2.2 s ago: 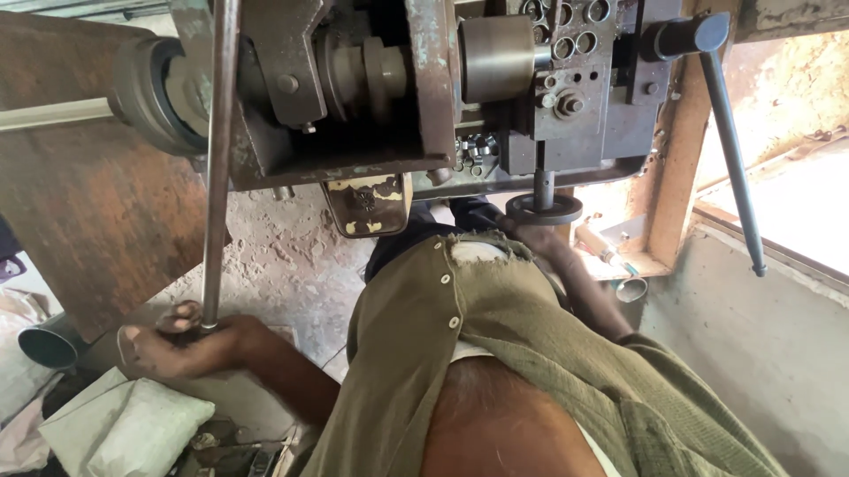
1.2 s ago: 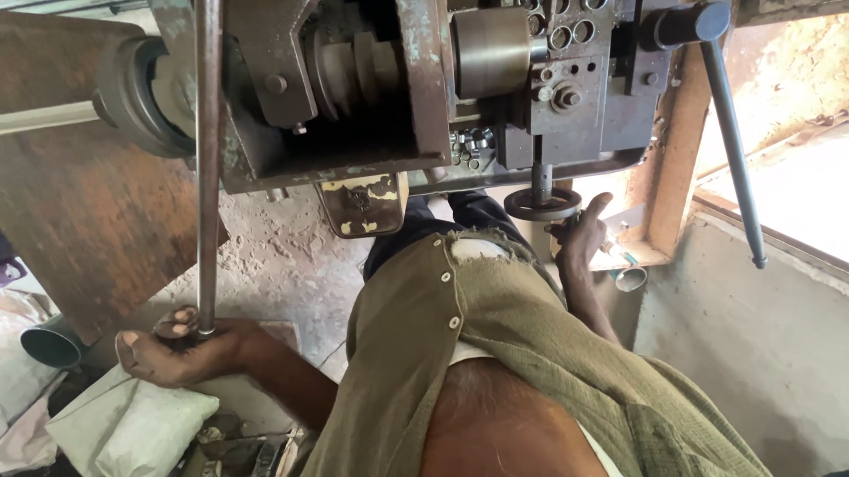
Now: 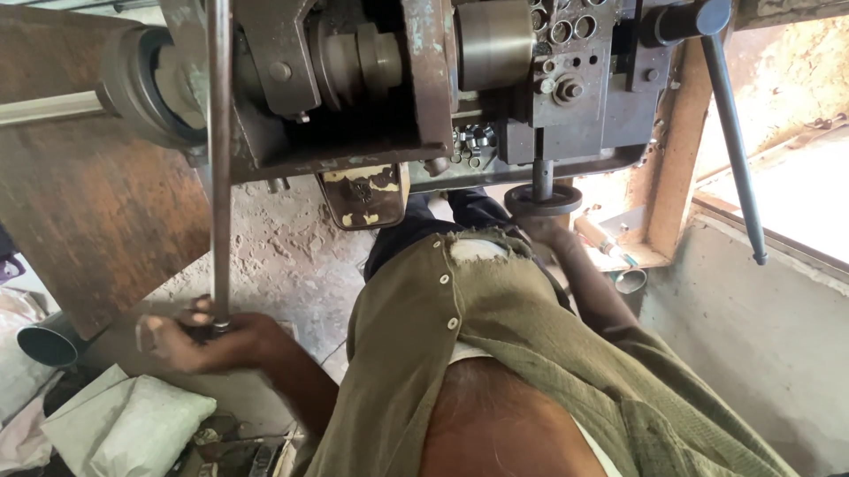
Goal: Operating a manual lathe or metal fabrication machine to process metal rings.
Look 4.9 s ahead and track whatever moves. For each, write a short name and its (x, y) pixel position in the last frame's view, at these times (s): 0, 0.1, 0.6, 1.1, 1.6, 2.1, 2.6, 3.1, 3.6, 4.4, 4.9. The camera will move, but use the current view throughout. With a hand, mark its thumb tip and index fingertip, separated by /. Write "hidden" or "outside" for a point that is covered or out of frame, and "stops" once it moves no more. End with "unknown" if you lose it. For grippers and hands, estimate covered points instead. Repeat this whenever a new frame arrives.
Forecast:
left hand: (195, 306)/(169, 327) (199, 317)/(172, 328) (169, 311)/(140, 336) (165, 318)/(133, 336) (166, 315)/(139, 337) (170, 314)/(146, 331) (189, 315)/(165, 333) (165, 319)/(134, 339) (169, 308)/(135, 331) (168, 310)/(141, 332) (192, 313)/(165, 330)
right hand: (508, 207)/(511, 209) (529, 201)/(526, 198) (543, 207)/(540, 197) (600, 195)/(563, 205) (611, 189)/(570, 214) (561, 206)/(551, 213) (529, 214)/(523, 202) (513, 216)/(520, 205) (607, 197)/(563, 216) (494, 206)/(502, 207) (513, 214)/(509, 215)

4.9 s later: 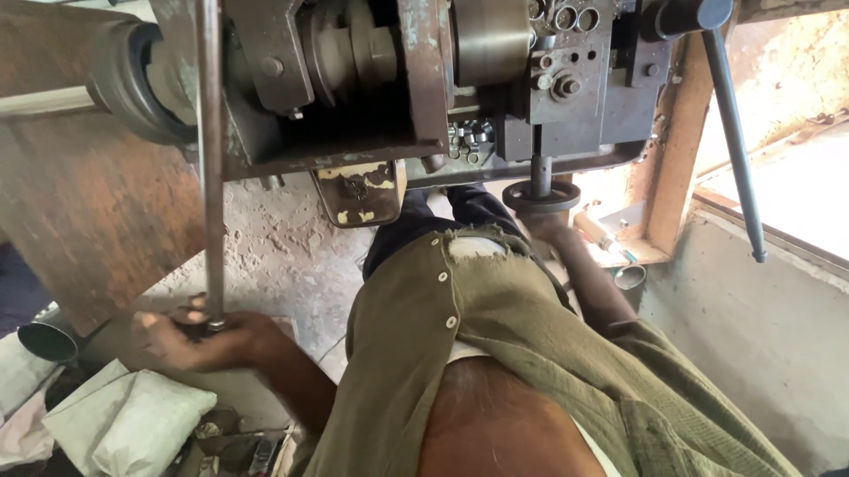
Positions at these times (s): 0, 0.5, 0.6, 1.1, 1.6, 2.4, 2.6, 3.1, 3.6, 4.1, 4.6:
left hand: (189, 308)/(161, 325) (166, 301)/(133, 325) (157, 305)/(120, 325) (160, 302)/(130, 325) (160, 317)/(133, 320) (187, 309)/(163, 325) (174, 308)/(149, 335) (159, 316)/(136, 321) (161, 304)/(130, 330) (166, 305)/(139, 336) (169, 314)/(145, 320)
right hand: (513, 208)/(509, 209) (554, 212)/(545, 212) (540, 196)/(540, 189) (606, 191)/(562, 207) (614, 185)/(571, 211) (519, 213)/(514, 203) (522, 202)/(514, 199) (502, 214)/(512, 205) (608, 191)/(562, 208) (606, 184)/(567, 213) (568, 204)/(556, 213)

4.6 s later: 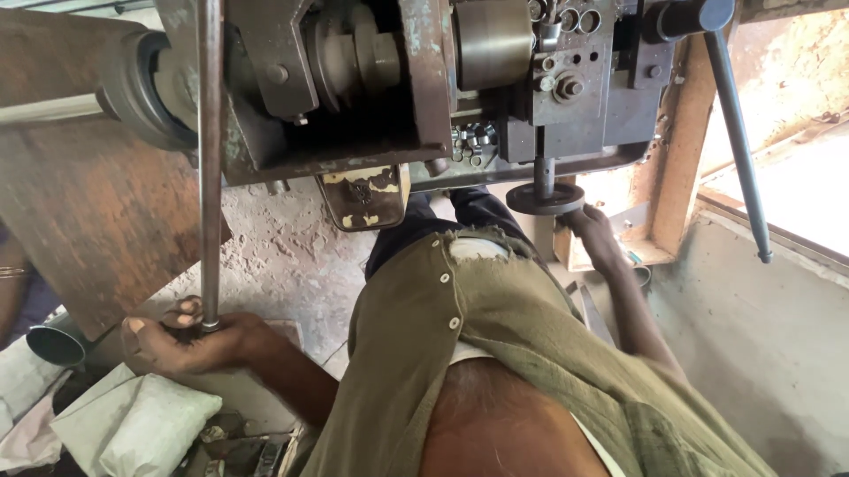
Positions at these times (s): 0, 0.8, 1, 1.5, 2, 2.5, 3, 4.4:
left hand: (172, 318)/(149, 324) (170, 306)/(134, 326) (171, 308)/(138, 329) (171, 310)/(140, 328) (174, 314)/(144, 328) (173, 313)/(149, 333) (161, 313)/(129, 333) (169, 309)/(140, 339)
right hand: (569, 208)/(557, 217) (558, 204)/(552, 202) (515, 222)/(513, 215) (615, 195)/(570, 216) (579, 195)/(549, 219) (540, 236)/(532, 231) (504, 223)/(503, 218) (603, 192)/(562, 211)

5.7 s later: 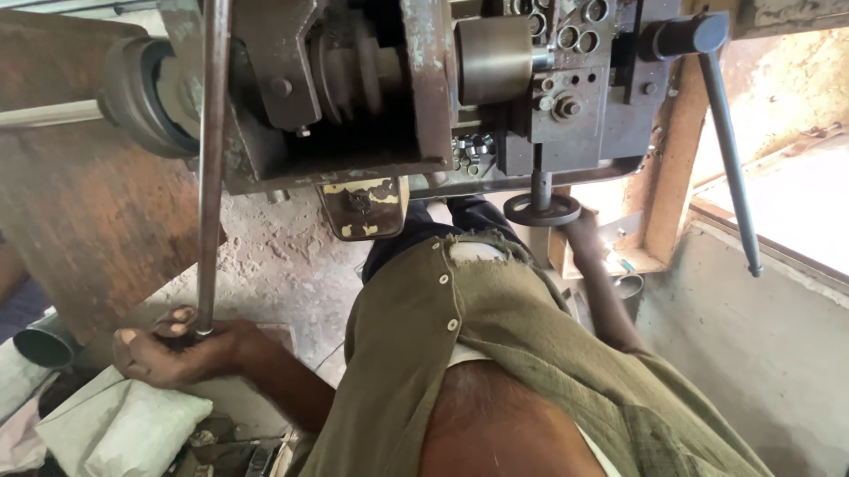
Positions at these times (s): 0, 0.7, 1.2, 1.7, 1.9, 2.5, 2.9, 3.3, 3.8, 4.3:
left hand: (172, 318)/(129, 338) (181, 318)/(144, 335) (157, 332)/(152, 327) (161, 322)/(140, 328) (192, 314)/(162, 335) (147, 325)/(154, 321) (159, 325)/(142, 332) (162, 325)/(159, 330) (163, 319)/(134, 335) (181, 312)/(156, 331)
right hand: (557, 209)/(552, 198) (614, 206)/(566, 220) (567, 214)/(546, 238) (553, 232)/(535, 238) (517, 215)/(513, 206) (527, 217)/(530, 211) (592, 206)/(561, 203) (610, 201)/(564, 224) (493, 218)/(502, 224) (511, 215)/(501, 212)

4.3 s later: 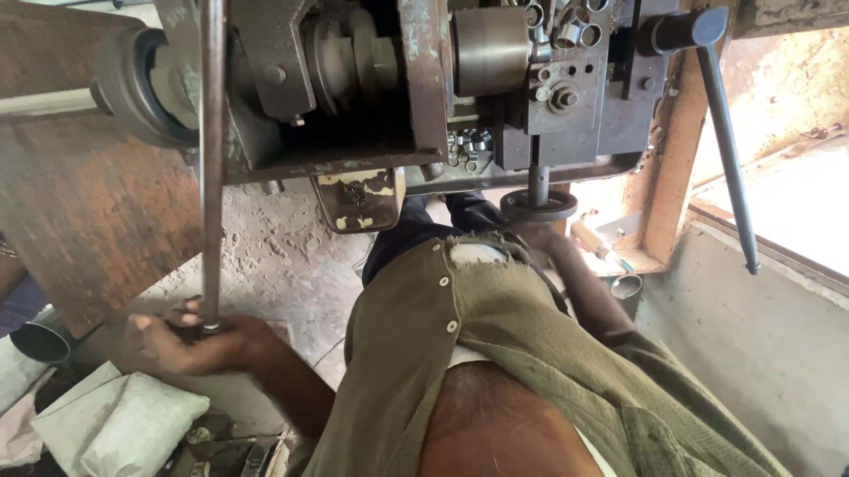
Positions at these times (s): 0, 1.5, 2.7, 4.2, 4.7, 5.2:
left hand: (179, 310)/(154, 329) (168, 310)/(135, 334) (158, 315)/(123, 330) (183, 316)/(154, 330) (167, 322)/(139, 338) (151, 315)/(120, 329)
right hand: (511, 213)/(500, 210) (610, 197)/(563, 212) (513, 219)/(511, 203) (593, 193)/(562, 218) (557, 243)/(545, 245) (507, 217)/(508, 218)

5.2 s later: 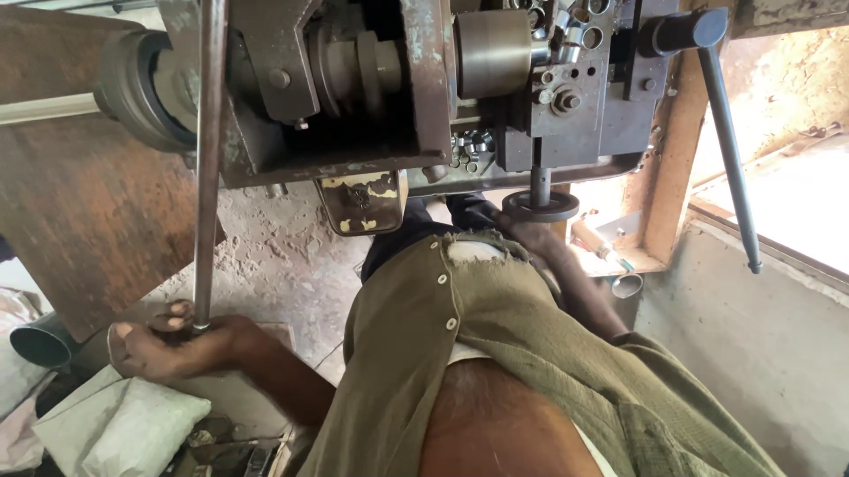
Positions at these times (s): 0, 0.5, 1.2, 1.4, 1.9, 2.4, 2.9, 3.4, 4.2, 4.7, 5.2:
left hand: (154, 312)/(122, 326) (154, 329)/(129, 327) (164, 323)/(134, 334) (160, 322)/(135, 333) (164, 326)/(136, 339) (163, 314)/(132, 341) (152, 305)/(148, 316) (142, 325)/(140, 320) (164, 309)/(128, 340) (188, 317)/(154, 340) (156, 327)/(119, 340)
right hand: (509, 215)/(510, 216) (509, 226)/(509, 227) (611, 199)/(571, 224) (611, 196)/(572, 226) (561, 227)/(552, 239) (515, 214)/(507, 209) (506, 226)/(512, 222) (605, 203)/(564, 228) (554, 213)/(542, 216) (524, 216)/(520, 212) (519, 216)/(515, 213)

